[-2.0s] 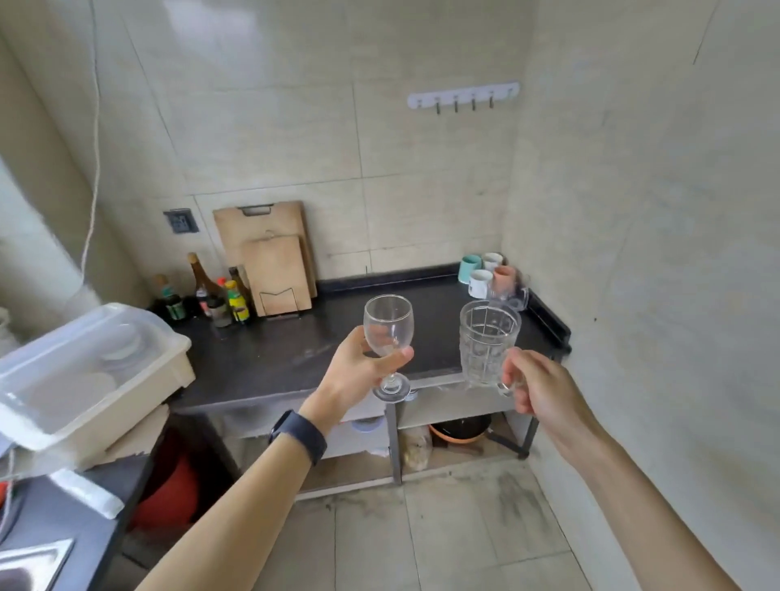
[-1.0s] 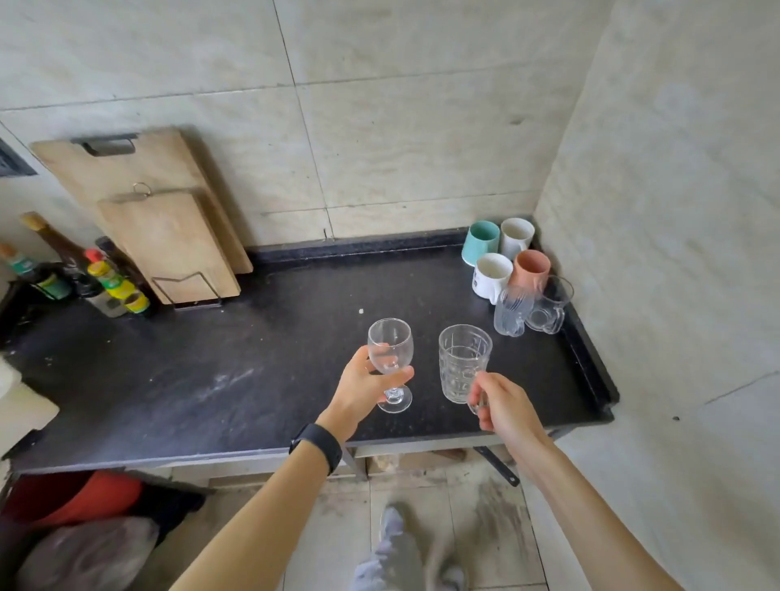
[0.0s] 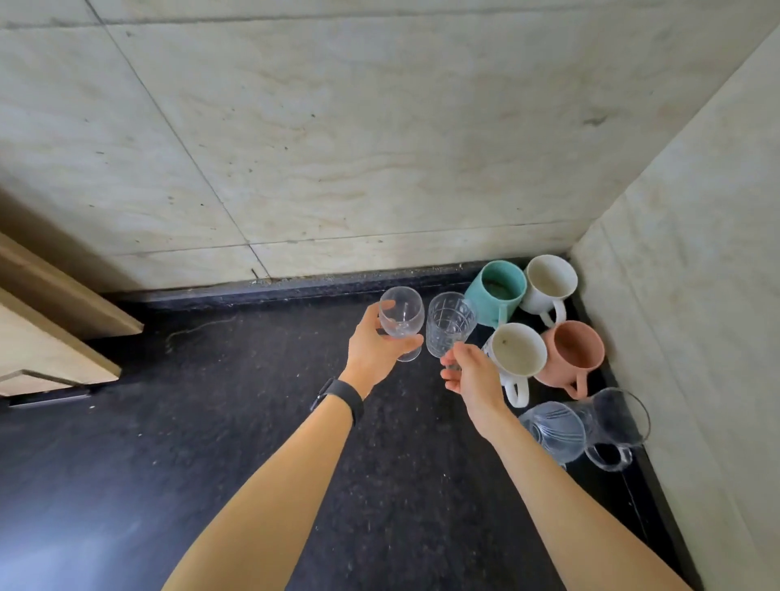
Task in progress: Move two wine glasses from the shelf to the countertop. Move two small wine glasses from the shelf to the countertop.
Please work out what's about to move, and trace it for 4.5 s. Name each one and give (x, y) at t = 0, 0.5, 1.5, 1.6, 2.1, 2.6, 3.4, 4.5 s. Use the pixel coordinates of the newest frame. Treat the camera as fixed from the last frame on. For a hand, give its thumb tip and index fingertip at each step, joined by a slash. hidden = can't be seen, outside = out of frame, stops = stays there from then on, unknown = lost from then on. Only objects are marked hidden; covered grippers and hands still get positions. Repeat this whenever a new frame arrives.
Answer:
clear stemmed wine glass: (402, 319) (406, 283) stops
patterned clear glass mug: (448, 324) (446, 284) stops
left hand: (420, 336)/(396, 305) (423, 301)/(401, 270) (385, 355)/(370, 314) (362, 341)/(351, 300) unknown
right hand: (457, 348)/(446, 358) (453, 305)/(440, 312) (448, 332)/(438, 322) (441, 323)/(429, 310) unknown

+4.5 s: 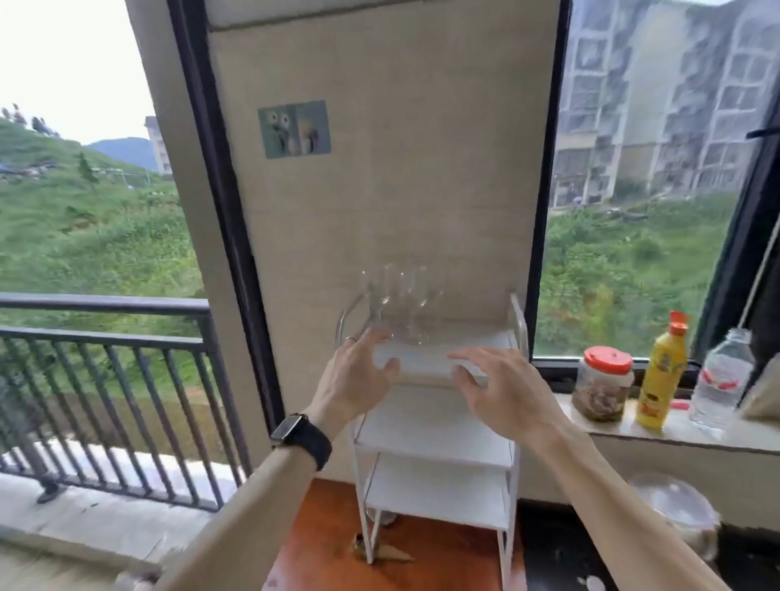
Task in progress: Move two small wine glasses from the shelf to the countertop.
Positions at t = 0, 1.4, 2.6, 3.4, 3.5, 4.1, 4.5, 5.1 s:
small clear wine glass: (377, 301) (483, 357) hidden hidden hidden hidden hidden hidden
small clear wine glass: (419, 305) (566, 412) hidden hidden hidden hidden hidden hidden
left hand: (396, 361)/(390, 334) (505, 382)/(500, 351) unknown
right hand: (458, 369)/(448, 356) (536, 413)/(557, 396) unknown

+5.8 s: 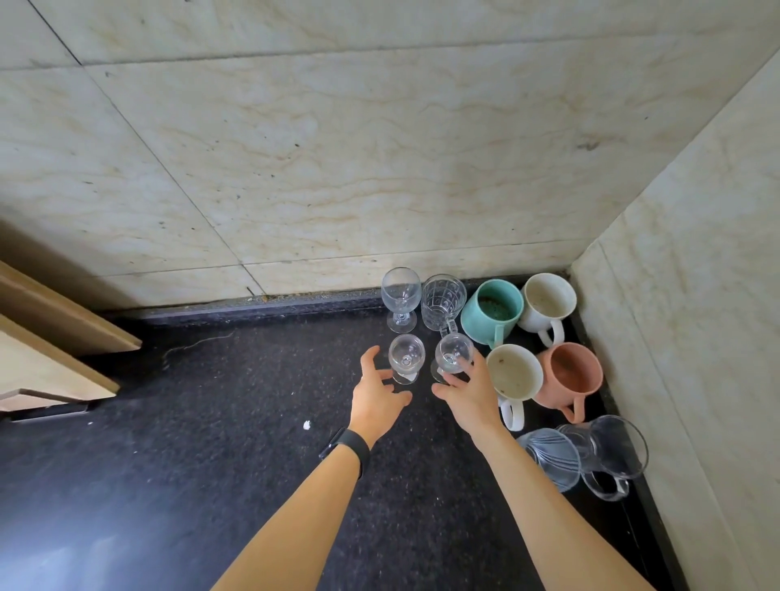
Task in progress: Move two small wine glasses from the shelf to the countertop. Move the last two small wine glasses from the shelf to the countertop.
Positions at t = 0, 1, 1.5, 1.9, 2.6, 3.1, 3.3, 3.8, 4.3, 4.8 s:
left hand: (409, 396)/(380, 350) outside unknown
right hand: (433, 391)/(461, 348) outside unknown

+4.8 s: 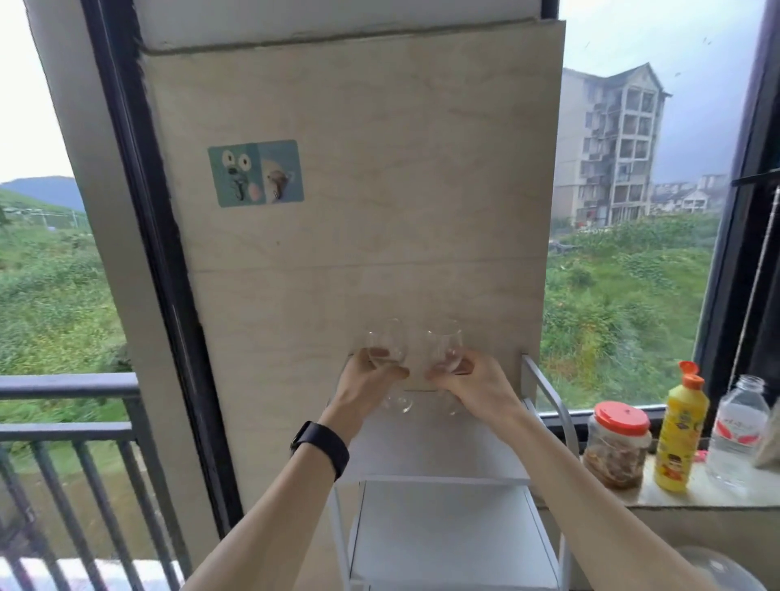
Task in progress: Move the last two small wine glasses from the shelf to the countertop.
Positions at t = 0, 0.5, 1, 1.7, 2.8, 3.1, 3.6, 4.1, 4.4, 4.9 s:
small clear wine glass: (389, 358) (517, 451) hidden hidden hidden hidden hidden hidden hidden hidden
small clear wine glass: (446, 358) (618, 504) hidden hidden hidden hidden hidden hidden hidden hidden
left hand: (410, 369)/(394, 355) (540, 494)/(532, 448) unknown
right hand: (425, 375)/(434, 368) (579, 525)/(594, 475) unknown

